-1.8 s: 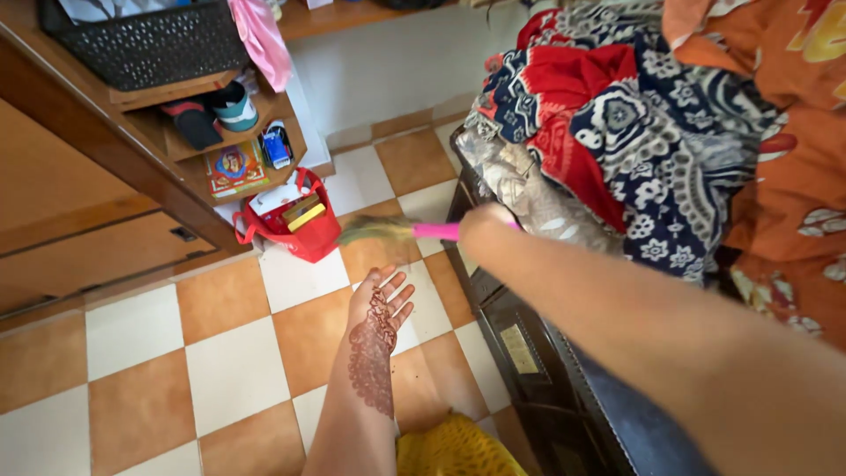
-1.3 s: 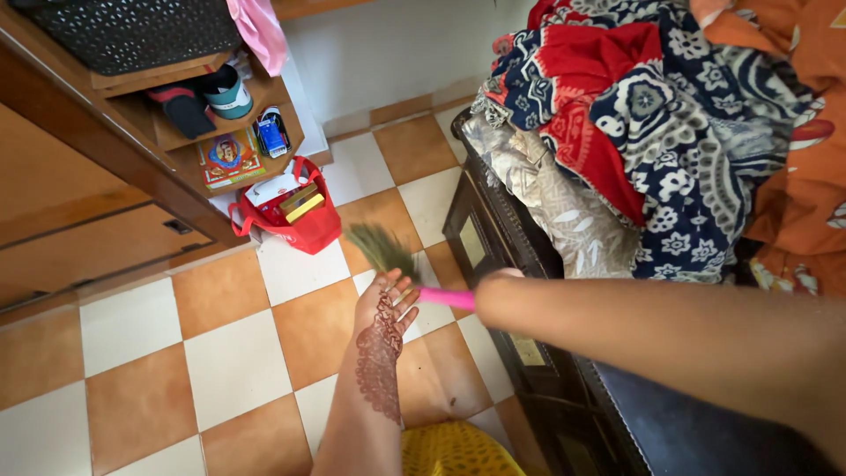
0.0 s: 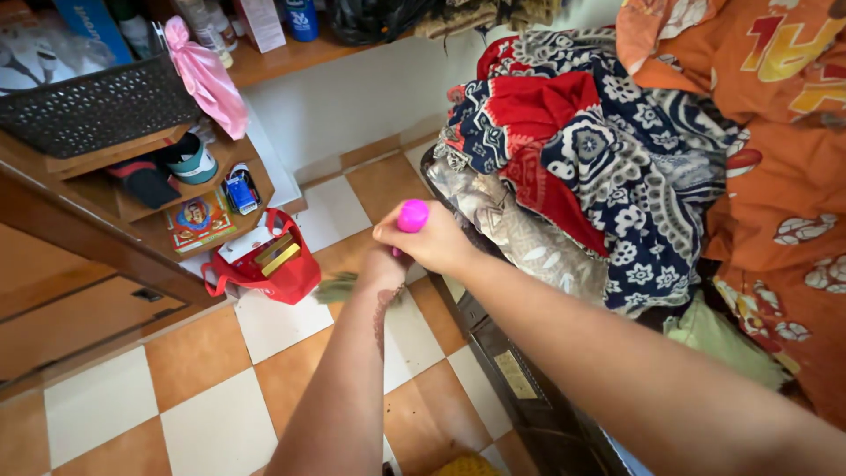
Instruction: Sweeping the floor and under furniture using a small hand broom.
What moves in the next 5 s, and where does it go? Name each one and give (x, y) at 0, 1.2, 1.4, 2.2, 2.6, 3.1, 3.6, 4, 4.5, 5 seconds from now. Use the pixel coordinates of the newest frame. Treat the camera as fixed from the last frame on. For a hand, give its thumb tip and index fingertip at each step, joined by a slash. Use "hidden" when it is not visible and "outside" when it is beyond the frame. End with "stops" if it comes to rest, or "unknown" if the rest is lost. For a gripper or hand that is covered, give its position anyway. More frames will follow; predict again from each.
grass broom with pink handle: (407, 225) (400, 115) (381, 237) (389, 333) (409, 351) (339, 230) (366, 265) (373, 314) (368, 341) (180, 273)
left hand: (412, 246)/(413, 235) (391, 161)/(395, 145) (376, 241)/(377, 220) (397, 318)/(395, 315) (396, 298)/(395, 292) (360, 168)/(352, 150) (370, 272)/(375, 263) (384, 297)/(381, 293) (359, 272)/(352, 260) (222, 270)/(195, 243)
right hand: (378, 235)/(382, 235) (350, 119)/(372, 134) (351, 248)/(359, 239) (360, 311)/(370, 306) (345, 274)/(367, 265) (280, 102)/(320, 98) (340, 281)/(355, 269) (349, 298)/(365, 287) (282, 247)/(326, 228) (98, 271)/(141, 246)

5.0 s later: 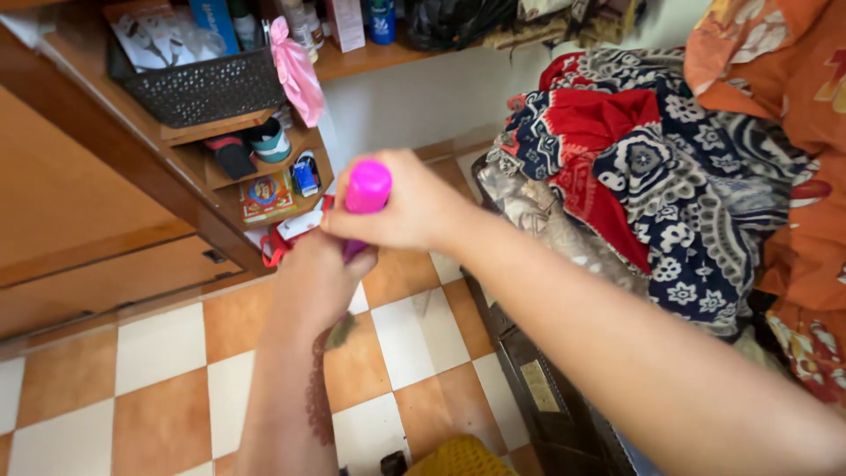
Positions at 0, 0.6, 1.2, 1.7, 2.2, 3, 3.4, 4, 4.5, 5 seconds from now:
grass broom with pink handle: (354, 245) (402, 401) (341, 319) outside (350, 398) (462, 433) (417, 262) (475, 400) (471, 290) (454, 368)
left hand: (373, 252)/(355, 229) (389, 329)/(378, 319) (357, 351)/(345, 329) (376, 380)/(367, 362) (372, 336)/(360, 313) (458, 332)/(446, 297) (422, 302)/(414, 274) (455, 308)/(450, 286) (489, 239)/(492, 204) (449, 297)/(451, 282)
right hand: (327, 226)/(347, 217) (332, 310)/(351, 289) (305, 363)/(318, 342) (317, 375)/(341, 350) (312, 326)/(340, 305) (389, 282)/(423, 269) (382, 285)/(410, 273) (403, 273)/(427, 263) (445, 180)/(492, 178) (409, 281)/(433, 275)

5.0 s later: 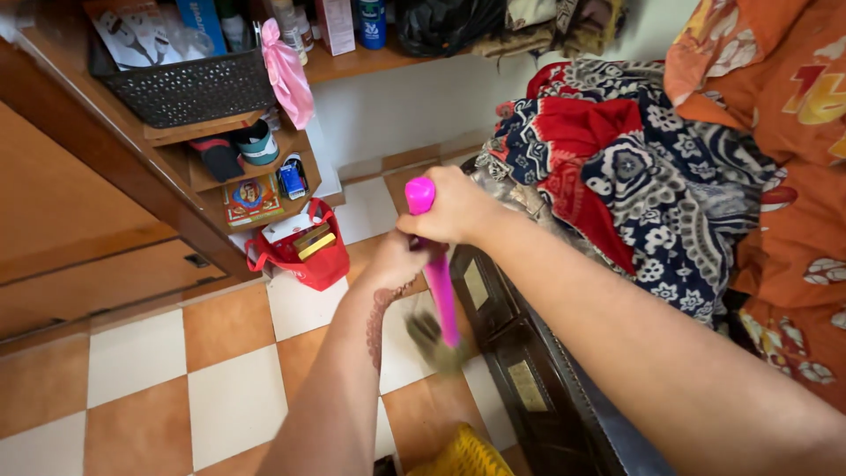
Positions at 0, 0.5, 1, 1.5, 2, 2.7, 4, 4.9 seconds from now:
grass broom with pink handle: (444, 307) (466, 268) (405, 212) (437, 292) (351, 191) (423, 241) (441, 233) (474, 222)
left hand: (437, 247)/(438, 234) (446, 169)/(446, 154) (419, 178)/(412, 145) (408, 204)/(412, 195) (351, 119)/(348, 102) (408, 175)/(413, 169) (425, 161)/(430, 157) (491, 182)/(487, 170)
right hand: (401, 223)/(423, 219) (389, 116)/(416, 114) (372, 155)/(393, 149) (354, 166)/(376, 161) (276, 58)/(312, 53) (366, 130)/(389, 129) (388, 114)/(411, 116) (464, 138)/(484, 141)

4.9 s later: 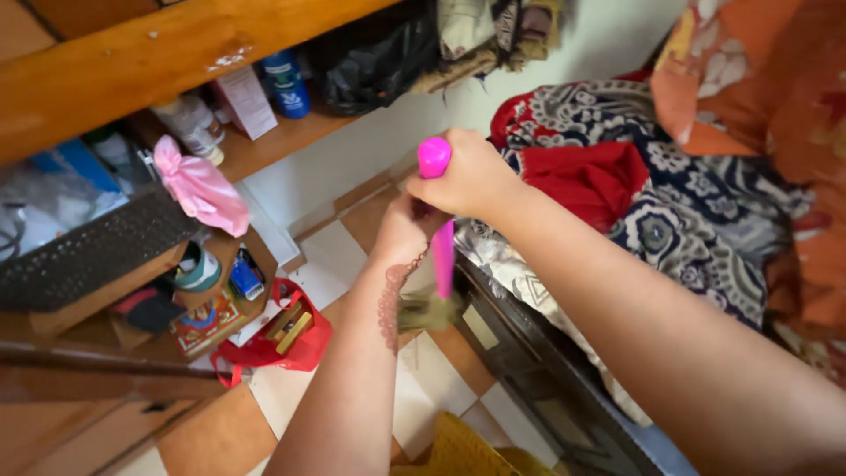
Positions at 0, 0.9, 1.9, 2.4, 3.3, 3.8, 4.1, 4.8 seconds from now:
grass broom with pink handle: (443, 264) (527, 301) (614, 425) outside (617, 431) outside outside outside
left hand: (448, 210)/(440, 196) (517, 259)/(535, 279) (654, 461)/(654, 475) outside (650, 460)/(628, 453) outside outside outside
right hand: (410, 183)/(432, 178) (543, 247)/(520, 270) outside outside outside outside outside outside

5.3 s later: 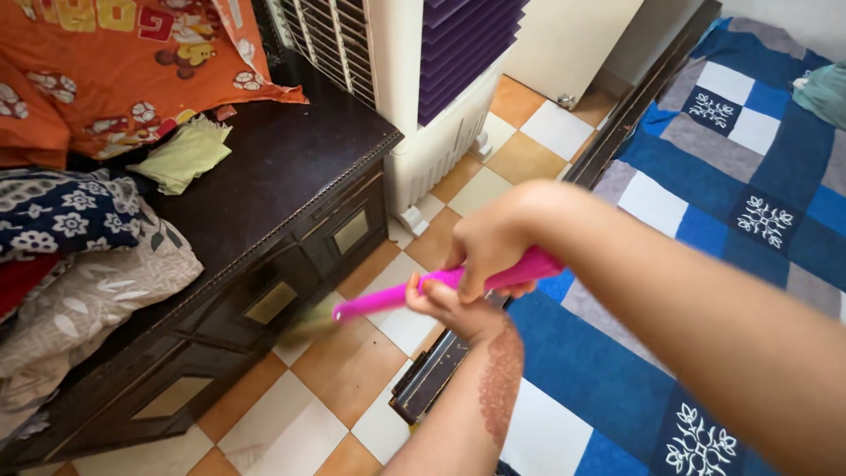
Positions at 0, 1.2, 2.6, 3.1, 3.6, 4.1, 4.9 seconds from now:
grass broom with pink handle: (383, 300) (370, 331) (406, 332) (493, 265) (473, 310) (522, 232) (504, 270)
left hand: (427, 285)/(417, 272) (417, 301)/(410, 280) (466, 319)/(449, 297) (535, 285)/(538, 266) (531, 302)/(520, 289) (557, 253)/(557, 238) (551, 272)/(538, 262)
right hand: (464, 302)/(472, 295) (459, 314)/(454, 307) (485, 345)/(507, 324) (547, 326)/(549, 334) (559, 335)/(552, 323) (574, 293)/(572, 287) (574, 307)/(570, 301)

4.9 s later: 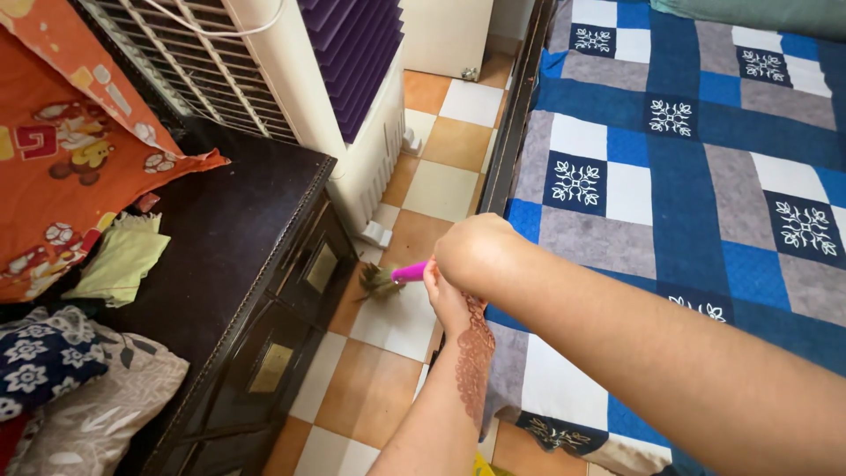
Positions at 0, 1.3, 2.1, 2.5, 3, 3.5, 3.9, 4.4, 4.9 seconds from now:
grass broom with pink handle: (407, 274) (442, 244) (438, 288) (425, 242) (407, 311) (399, 299) (401, 298) (391, 296) (412, 298)
left hand: (449, 258)/(440, 251) (466, 255)/(475, 245) (474, 297)/(483, 295) (455, 268)/(475, 264) (446, 293)/(448, 293) (444, 290)/(443, 292) (433, 288)/(432, 285) (435, 279)/(428, 274) (445, 292)/(458, 287)
right hand: (471, 284)/(469, 279) (482, 307)/(480, 287) (485, 337)/(476, 312) (459, 307)/(455, 298) (433, 311)/(439, 309) (457, 320)/(447, 310) (462, 324)/(448, 311) (452, 315)/(451, 308) (458, 326)/(454, 319)

